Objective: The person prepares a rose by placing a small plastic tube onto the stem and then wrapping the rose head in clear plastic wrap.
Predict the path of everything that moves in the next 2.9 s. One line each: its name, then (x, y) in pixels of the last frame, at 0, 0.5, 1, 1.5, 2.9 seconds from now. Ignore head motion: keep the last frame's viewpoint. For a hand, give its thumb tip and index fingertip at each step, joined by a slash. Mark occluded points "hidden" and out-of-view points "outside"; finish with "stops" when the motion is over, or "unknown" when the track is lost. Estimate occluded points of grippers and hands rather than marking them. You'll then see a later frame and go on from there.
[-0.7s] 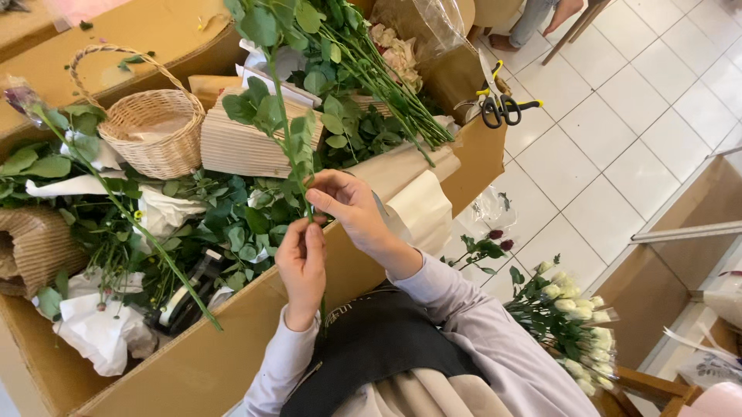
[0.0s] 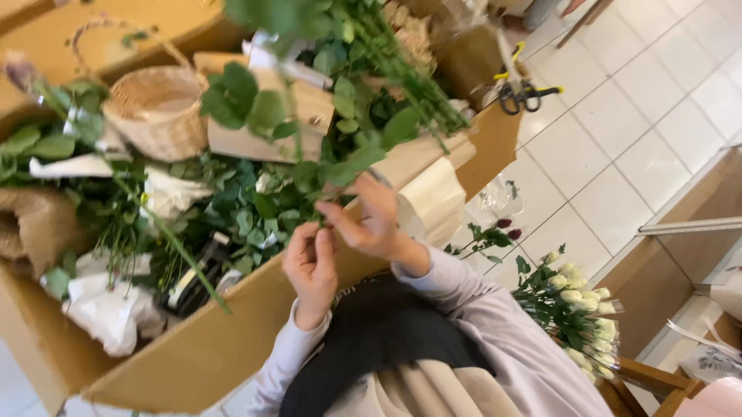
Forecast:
long leafy rose stem: (293, 122) (194, 133) (299, 116) (345, 149) (288, 118)
small sprig of green rose leaves: (359, 160) (418, 33) hidden hidden hidden
left hand: (324, 231)/(334, 227) (284, 237)/(285, 236) (318, 234)/(321, 232) (323, 228)/(327, 221) (300, 229)/(324, 251)
right hand: (319, 202)/(328, 195) (415, 87)/(415, 90) (309, 229)/(310, 221) (322, 219)/(323, 218) (316, 218)/(314, 215)

